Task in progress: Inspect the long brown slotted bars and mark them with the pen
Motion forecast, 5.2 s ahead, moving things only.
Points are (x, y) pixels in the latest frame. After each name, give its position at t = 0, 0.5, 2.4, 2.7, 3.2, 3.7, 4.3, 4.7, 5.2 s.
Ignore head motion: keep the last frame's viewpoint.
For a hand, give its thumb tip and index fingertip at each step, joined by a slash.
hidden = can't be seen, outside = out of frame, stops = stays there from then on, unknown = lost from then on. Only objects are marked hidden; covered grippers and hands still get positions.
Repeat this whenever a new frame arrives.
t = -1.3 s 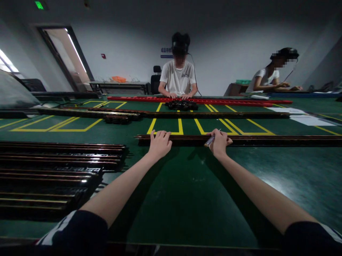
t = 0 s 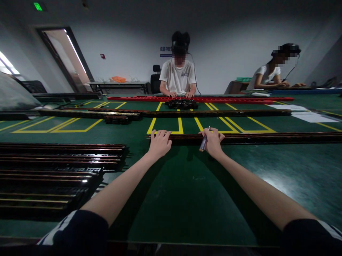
bundle of long brown slotted bars: (250, 138) (254, 138) (249, 138) (245, 138) stops
gray marker pen: (204, 142) (202, 144) (208, 137) (195, 132) (176, 128) (176, 131) (179, 130) (180, 130) (184, 131)
left hand: (170, 138)/(171, 133) (170, 138)/(171, 133) (152, 132)/(157, 133) (151, 132)/(157, 132) (151, 132)/(156, 132) (151, 132)/(157, 133) (152, 132)/(158, 134) (153, 134)/(161, 134) (162, 139)/(162, 135)
right hand: (205, 137)/(201, 137) (203, 143)/(200, 139) (199, 128)/(195, 126) (179, 128)/(178, 137) (161, 128)/(165, 134) (160, 132)/(164, 135) (164, 130)/(166, 135) (165, 131)/(167, 135) (169, 131)/(171, 135)

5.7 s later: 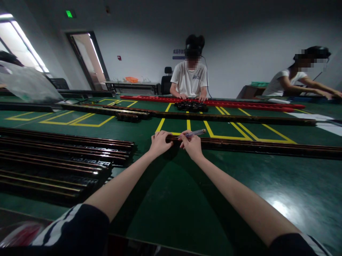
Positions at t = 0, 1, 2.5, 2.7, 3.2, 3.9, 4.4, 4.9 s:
bundle of long brown slotted bars: (256, 146) (254, 147) (253, 146) (253, 146) (253, 146) (251, 147) stops
gray marker pen: (193, 133) (195, 133) (198, 133) (198, 132) (198, 132) (198, 133) (197, 133) (202, 132)
right hand: (179, 132)/(181, 137) (180, 132)/(181, 136) (185, 131)/(186, 136) (184, 131)/(185, 136) (184, 132)/(185, 136) (183, 132)/(184, 136) (183, 132)/(184, 136) (186, 131)/(187, 136)

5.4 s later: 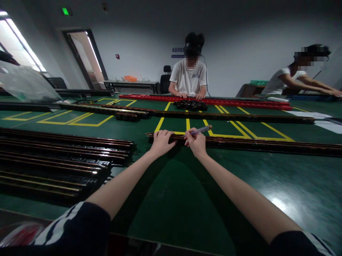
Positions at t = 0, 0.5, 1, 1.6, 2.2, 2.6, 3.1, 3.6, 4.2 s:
bundle of long brown slotted bars: (248, 145) (248, 145) (247, 145) (243, 145) (242, 144) (241, 144) (241, 144) stops
left hand: (175, 141)/(174, 134) (174, 140)/(174, 135) (173, 140)/(174, 135) (167, 139)/(175, 133) (170, 139)/(174, 134) (174, 140)/(174, 134) (173, 140)/(173, 134) (172, 139)/(173, 134) (168, 139)/(173, 133)

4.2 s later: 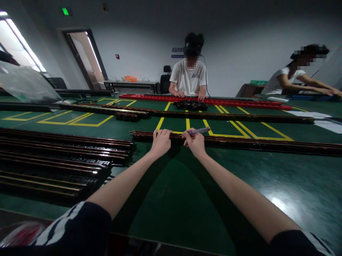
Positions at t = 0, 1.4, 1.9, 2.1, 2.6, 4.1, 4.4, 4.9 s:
bundle of long brown slotted bars: (238, 144) (236, 143) (236, 143) (234, 143) (232, 143) stops

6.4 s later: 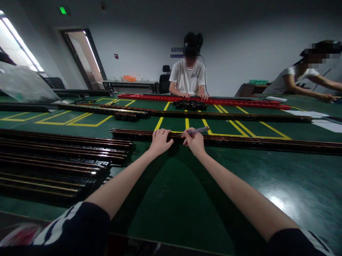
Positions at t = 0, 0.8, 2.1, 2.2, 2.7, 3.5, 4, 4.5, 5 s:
left hand: (171, 139)/(172, 132) (172, 139)/(171, 134) (166, 138)/(171, 132) (165, 138)/(171, 132) (164, 138)/(171, 132) (163, 138)/(171, 131) (171, 138)/(172, 132) stops

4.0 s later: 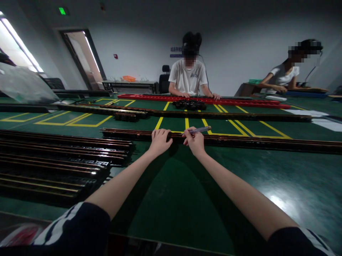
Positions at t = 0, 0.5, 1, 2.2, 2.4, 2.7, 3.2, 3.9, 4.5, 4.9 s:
bundle of long brown slotted bars: (222, 141) (222, 141) (222, 141) (219, 140) (219, 140) (219, 140) (219, 141) (218, 141) (216, 140) (215, 140)
left hand: (171, 138)/(172, 132) (171, 137)/(171, 132) (171, 137)/(172, 132) (163, 138)/(171, 132) (166, 137)/(172, 132) (172, 138)/(172, 132) (172, 138)/(170, 132) (171, 138)/(171, 133) (167, 137)/(172, 133) (164, 138)/(171, 132)

